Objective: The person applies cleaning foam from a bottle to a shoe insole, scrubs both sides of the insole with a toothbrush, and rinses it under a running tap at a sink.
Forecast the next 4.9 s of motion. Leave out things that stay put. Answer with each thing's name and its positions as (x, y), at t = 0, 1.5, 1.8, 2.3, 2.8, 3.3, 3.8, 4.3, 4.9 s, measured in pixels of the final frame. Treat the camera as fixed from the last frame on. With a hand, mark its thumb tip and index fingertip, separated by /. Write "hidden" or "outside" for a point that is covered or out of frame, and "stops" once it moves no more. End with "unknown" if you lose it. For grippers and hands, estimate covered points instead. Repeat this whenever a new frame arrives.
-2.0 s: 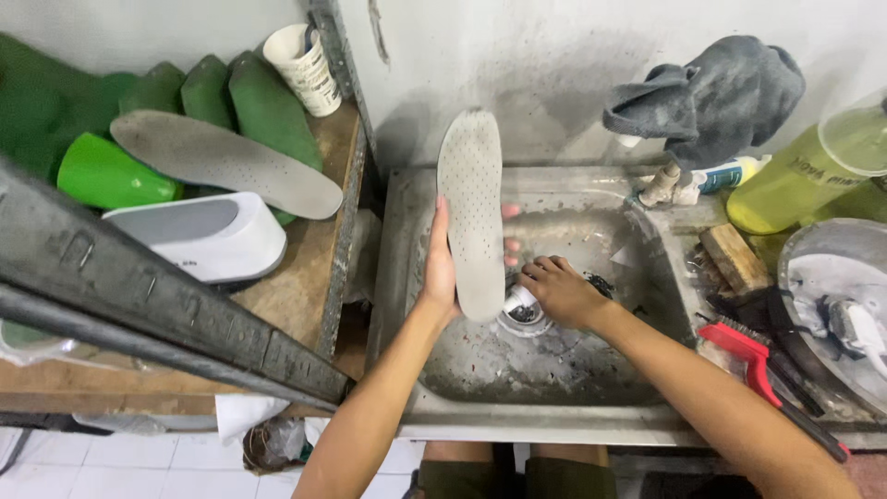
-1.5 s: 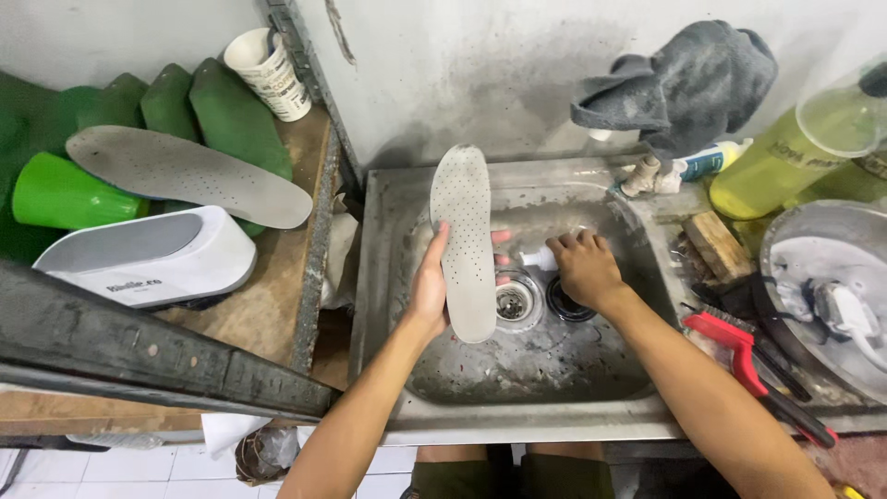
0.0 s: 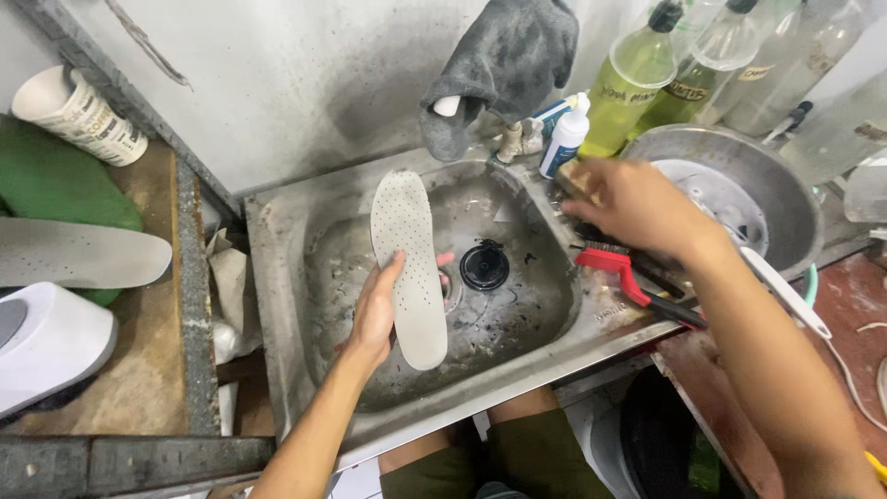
grey perforated insole: (409, 269) (461, 284) (461, 269) (446, 289) (430, 282) (439, 290) (429, 281) (415, 277) (425, 282)
white and blue foam pump bottle: (565, 140) (565, 140) (565, 140) (565, 140) (572, 146) (473, 222) (477, 296) (535, 142) (567, 134)
left hand: (404, 247)/(421, 243) (364, 265)/(362, 247) (394, 252)/(424, 245) (449, 282)/(452, 265) (403, 253)/(438, 245) (406, 255)/(453, 253) (382, 256)/(403, 250) (382, 249)/(417, 245) (401, 253)/(441, 253)
right hand: (573, 210)/(576, 182) (511, 326)/(503, 330) (507, 316)/(500, 320) (542, 155)/(589, 102) (555, 154)/(588, 103) (470, 250)/(446, 199) (483, 316)/(447, 280) (517, 162)/(544, 117) (512, 19)/outside

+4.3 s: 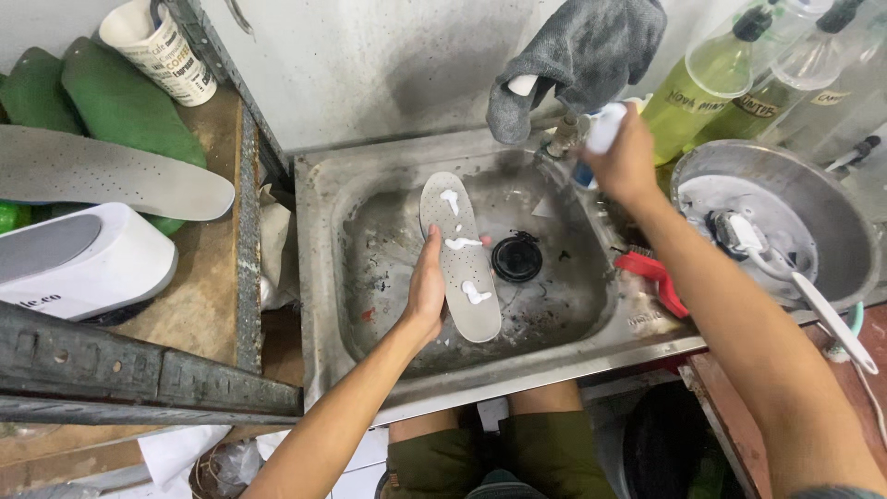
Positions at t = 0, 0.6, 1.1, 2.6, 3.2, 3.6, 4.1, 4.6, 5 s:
grey perforated insole: (460, 256) (473, 262) (502, 268) (419, 261) (435, 269) (447, 275) (491, 306) (572, 310) (434, 273)
white and blue foam pump bottle: (597, 140) (624, 140) stops
dark grey cloth: (582, 58) (582, 58) outside hidden (884, 447) stops
mint green long-handled brush: (852, 322) (852, 322) (852, 322) (852, 322) (852, 322) (858, 323) (864, 324) outside (840, 225)
left hand: (434, 224)/(466, 225) (455, 229)/(491, 236) (492, 239)/(525, 251) (402, 229)/(421, 242) (422, 246)/(457, 250) (435, 253)/(453, 245) (481, 276)/(512, 288) (572, 279)/(588, 285) (426, 256)/(420, 254)
right hand: (575, 158)/(612, 115) (612, 7)/outside outside (580, 163)/(582, 163) (588, 123)/(584, 118) (718, 169)/(729, 157) outside outside (849, 246)/(860, 255)

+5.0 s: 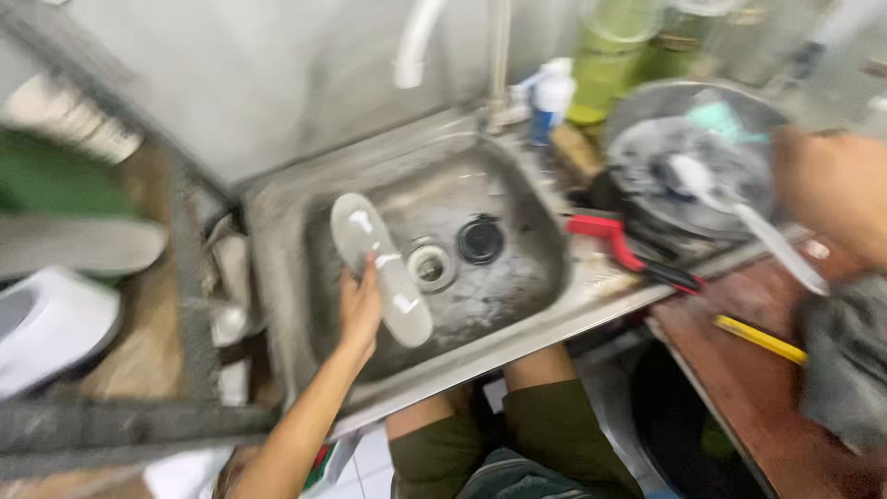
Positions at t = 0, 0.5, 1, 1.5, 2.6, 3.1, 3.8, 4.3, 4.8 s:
grey perforated insole: (383, 269) (373, 290) (382, 295) (382, 293) (403, 283) (426, 273) (419, 265) stops
mint green long-handled brush: (769, 141) (411, 243) (386, 275) (392, 287) (469, 232) (417, 238) (421, 237) (410, 233) (426, 248)
left hand: (368, 255)/(368, 254) (367, 318)/(350, 287) (365, 316)/(349, 277) (368, 318)/(349, 275) (395, 309)/(381, 276) (413, 291)/(392, 253) (408, 287)/(379, 240) stops
right hand: (781, 161)/(795, 168) (439, 252)/(436, 252) (393, 274)/(398, 274) (407, 305)/(413, 310) (473, 243)/(480, 246) (422, 252)/(411, 241) (421, 240)/(415, 235) (407, 240)/(415, 244) (418, 250)/(435, 257)

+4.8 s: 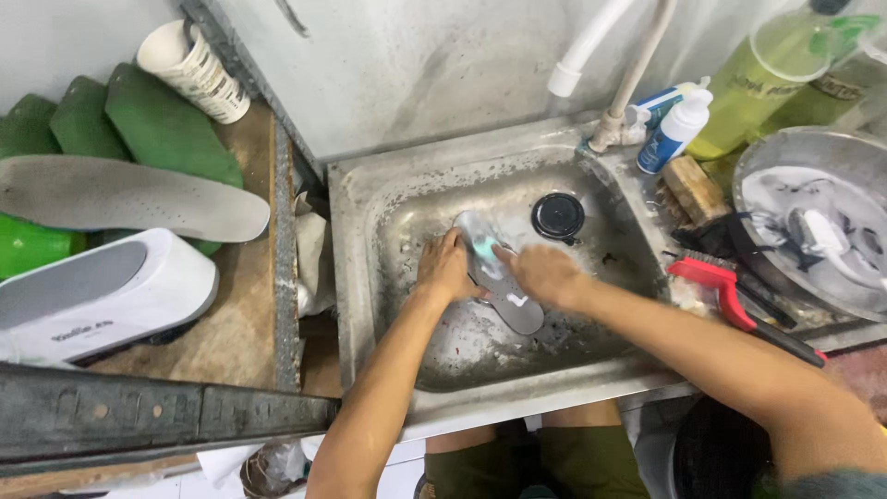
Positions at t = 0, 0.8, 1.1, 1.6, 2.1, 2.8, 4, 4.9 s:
white and blue foam pump bottle: (674, 130) (674, 130) (674, 130) (674, 130) (685, 123) (609, 150) (652, 117) (667, 138)
mint green long-handled brush: (516, 262) (497, 250) (506, 272) (499, 258) (565, 262) (565, 262) (565, 262) (683, 211)
left hand: (487, 297)/(460, 240) (481, 288)/(472, 271) (481, 306)/(474, 294) (496, 297)/(493, 284) (511, 307)/(518, 300) (542, 328)/(556, 326) (516, 340)/(520, 349) (526, 333)/(520, 346)
right hand: (508, 263)/(519, 272) (483, 251)/(479, 248) (508, 277)/(495, 270) (493, 259)/(475, 250) (638, 140)/(680, 104) (577, 170)/(624, 112) (627, 128)/(669, 79) (633, 202)/(628, 181)

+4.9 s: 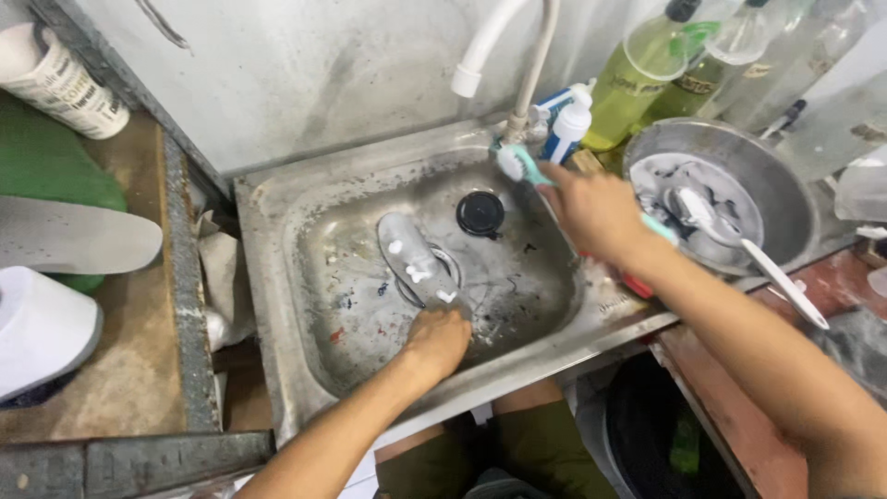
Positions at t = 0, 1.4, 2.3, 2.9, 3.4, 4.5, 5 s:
mint green long-handled brush: (582, 197) (482, 276) (433, 255) (452, 266) (440, 262) (429, 244) (446, 267)
left hand: (461, 329)/(456, 343) (450, 346)/(451, 342) (404, 312)/(406, 306) (377, 223)/(373, 224) (384, 226)/(377, 227) (364, 225)/(375, 224) (363, 234)/(376, 224)
right hand: (539, 193)/(533, 173) (473, 281)/(443, 268) (422, 262)/(405, 264) (432, 276)/(410, 272) (422, 268)/(402, 260) (411, 249)/(389, 242) (433, 275)/(405, 260)

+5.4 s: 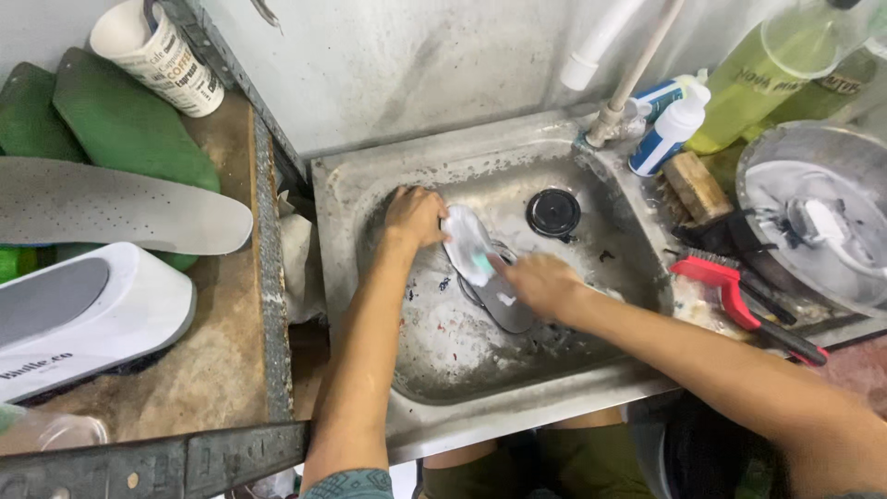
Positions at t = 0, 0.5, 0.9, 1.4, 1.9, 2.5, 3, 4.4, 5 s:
grey perforated insole: (485, 269) (490, 270) (487, 269) (485, 271) (486, 268) (487, 270) (493, 275) (510, 288) (450, 271)
mint green long-handled brush: (538, 280) (526, 246) (512, 237) (530, 272) (517, 230) (537, 264) (561, 227) outside (679, 268)
left hand: (445, 235)/(447, 219) (446, 236)/(445, 221) (444, 236)/(445, 222) (445, 237)/(444, 221) (445, 236)/(444, 219) (444, 234)/(444, 220) (447, 243)/(465, 211) (710, 271)/(713, 236) (460, 297)/(421, 268)
right hand: (515, 276)/(500, 268) (500, 242)/(484, 232) (497, 231)/(476, 217) (513, 274)/(491, 265) (491, 231)/(481, 230) (515, 263)/(493, 247) (538, 230)/(543, 210) (838, 249)/(813, 232) (635, 271)/(608, 257)

